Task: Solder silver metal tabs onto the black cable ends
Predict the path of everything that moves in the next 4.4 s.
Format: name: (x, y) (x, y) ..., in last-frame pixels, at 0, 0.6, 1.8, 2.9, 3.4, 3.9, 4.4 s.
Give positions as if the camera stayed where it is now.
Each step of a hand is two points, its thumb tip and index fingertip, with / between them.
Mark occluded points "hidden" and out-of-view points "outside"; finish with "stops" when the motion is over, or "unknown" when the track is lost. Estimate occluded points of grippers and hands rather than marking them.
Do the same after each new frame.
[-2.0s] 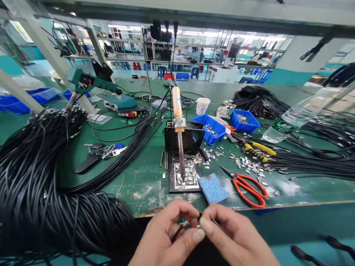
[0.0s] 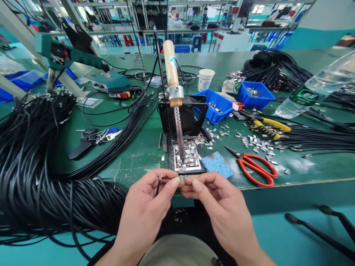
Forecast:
black cable: (158, 188) (158, 176) (158, 172) stops
small silver metal tab: (183, 179) (183, 169) (183, 163) stops
thin silver solder wire: (189, 183) (187, 172) (187, 166) stops
left hand: (180, 176)/(177, 177) (181, 166)/(180, 169) (181, 162)/(180, 168) stops
right hand: (193, 180)/(191, 183) (191, 173)/(188, 176) (191, 167)/(189, 172) stops

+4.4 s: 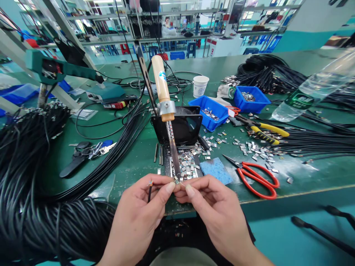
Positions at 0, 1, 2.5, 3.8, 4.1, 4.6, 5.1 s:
black cable: (149, 193) (151, 192) (150, 193) (150, 193) (150, 193) (147, 203) (142, 223)
small silver metal tab: (177, 182) (179, 181) (179, 183) (180, 184) (180, 184) (179, 191) (175, 211)
thin silver solder wire: (183, 185) (183, 184) (184, 186) (184, 186) (185, 185) (185, 192) (231, 169)
left hand: (174, 180)/(175, 185) (176, 181)/(176, 185) (177, 182)/(176, 186) (177, 182)/(176, 185) (178, 183)/(176, 186) (178, 190)/(176, 193) (179, 209)/(173, 214)
right hand: (188, 187)/(185, 190) (188, 186)/(186, 191) (187, 186)/(186, 192) (186, 186)/(185, 192) (189, 185)/(187, 191) (190, 192)/(187, 198) (227, 171)/(229, 174)

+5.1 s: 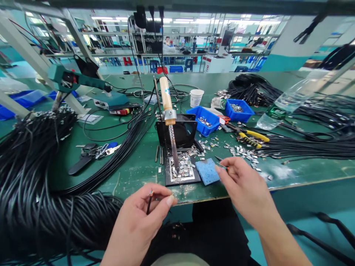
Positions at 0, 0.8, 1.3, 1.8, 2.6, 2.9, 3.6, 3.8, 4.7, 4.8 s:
blue sponge: (208, 171) (186, 196) (175, 197) (186, 191) (214, 170) stops
black cable: (149, 205) (157, 225) (154, 241) (151, 229) (161, 218) (164, 223) (156, 210) (158, 210) (166, 212) (162, 210)
small silver metal tab: (175, 197) (181, 225) (181, 232) (175, 221) hidden hidden hidden hidden hidden hidden
thin silver solder wire: (220, 166) hidden hidden hidden (187, 214) (183, 213) (189, 203) (188, 203) (188, 204) (191, 201)
left hand: (178, 193)/(173, 200) (180, 222)/(174, 185) (180, 230)/(166, 183) (174, 215)/(167, 182) (181, 206)/(175, 213) (185, 208)/(181, 201) (176, 200)/(174, 210) (177, 201)/(175, 209) (183, 202)/(181, 208) (181, 201)/(178, 202)
right hand: (217, 167)/(219, 170) (194, 185)/(199, 198) (184, 191)/(187, 202) (196, 181)/(200, 193) (196, 206)/(197, 223) (190, 207)/(191, 223) (196, 202)/(193, 209) (197, 200)/(195, 206) (193, 204)/(190, 208) (197, 200)/(194, 204)

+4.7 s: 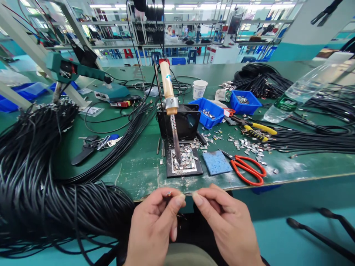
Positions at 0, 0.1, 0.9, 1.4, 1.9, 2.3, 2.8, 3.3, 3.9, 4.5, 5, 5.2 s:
black cable: (167, 202) (164, 200) (167, 201) (167, 199) (175, 185) (178, 187) (179, 187) (180, 185) (178, 180) (178, 174) stops
small silver metal tab: hidden hidden (185, 193) (185, 192) (178, 184) (184, 188) (183, 188) (183, 187) (180, 180) (182, 172) stops
thin silver solder wire: (189, 194) (192, 192) (188, 201) (188, 197) (192, 187) (191, 199) (188, 200) (188, 197) (190, 183) (185, 177) (183, 173) (183, 173)
left hand: (184, 192)/(182, 198) (182, 191)/(180, 192) (188, 194)/(188, 196) (187, 195)/(187, 196) (177, 182)/(176, 187) (180, 182)/(179, 189) (181, 185)/(179, 193) (182, 181)/(180, 190) (181, 178)/(176, 184) (180, 171)/(177, 180) (180, 168)/(176, 178) (179, 167)/(176, 177)
right hand: (195, 194)/(191, 199) (198, 191)/(196, 195) (196, 204)/(191, 204) (196, 198)/(192, 200) (199, 191)/(195, 188) (198, 204)/(194, 198) (196, 205)/(192, 200) (194, 202)/(191, 197) (198, 189)/(194, 185) (191, 183)/(187, 182) (189, 180)/(185, 178) (189, 179)/(185, 179)

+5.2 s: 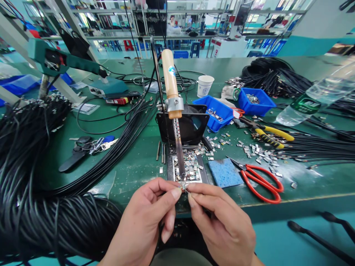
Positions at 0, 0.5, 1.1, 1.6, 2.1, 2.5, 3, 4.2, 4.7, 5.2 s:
black cable: (181, 188) (181, 187) (182, 187) (182, 184) (182, 183) (182, 182) (182, 181) (181, 184) (186, 199) (187, 204)
small silver metal tab: (185, 188) (185, 186) (185, 185) (184, 183) (184, 181) (184, 180) (184, 180) (184, 182) (190, 197) (190, 202)
thin silver solder wire: (187, 191) (187, 190) (187, 189) (187, 188) (186, 186) (187, 185) (186, 184) (186, 187) (207, 199) (209, 205)
left hand: (183, 184)/(178, 195) (184, 184)/(178, 195) (185, 183)/(180, 193) (185, 182)/(181, 192) (184, 181)/(180, 189) (184, 179)/(180, 189) (184, 178)/(179, 189) (184, 181)/(180, 190) (190, 196)/(185, 204) (190, 201)/(186, 211)
right hand: (195, 199)/(190, 201) (194, 198)/(190, 202) (195, 197)/(190, 200) (195, 195)/(190, 197) (195, 193)/(189, 195) (194, 193)/(189, 194) (194, 192)/(188, 192) (193, 194)/(188, 194) (198, 197)/(197, 204) (195, 198)/(198, 208)

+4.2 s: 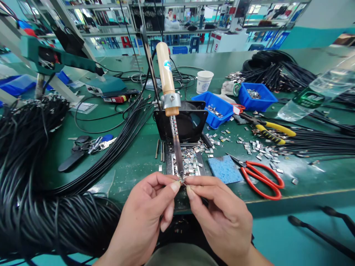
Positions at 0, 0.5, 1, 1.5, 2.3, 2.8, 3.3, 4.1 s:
black cable: (180, 182) (185, 197) (185, 202) (185, 202) (180, 213) (180, 214) (182, 212) (185, 209)
small silver metal tab: (183, 180) (189, 196) (189, 200) (189, 201) (186, 210) (186, 211) (187, 209) (188, 207)
thin silver solder wire: (185, 185) (206, 197) (208, 203) (208, 204) (206, 208) (206, 207) (207, 207) hidden
left hand: (182, 179)/(178, 188) (189, 194)/(184, 202) (188, 199)/(185, 209) (188, 199)/(185, 209) (187, 215)/(189, 212) (188, 216)/(190, 211) (188, 214)/(186, 212) (185, 206)/(184, 217)
right hand: (192, 192)/(187, 192) (196, 195)/(196, 202) (194, 197)/(197, 206) (195, 202)/(197, 208) (189, 198)/(194, 211) (189, 198)/(194, 210) (190, 198)/(194, 210) (196, 212)/(196, 215)

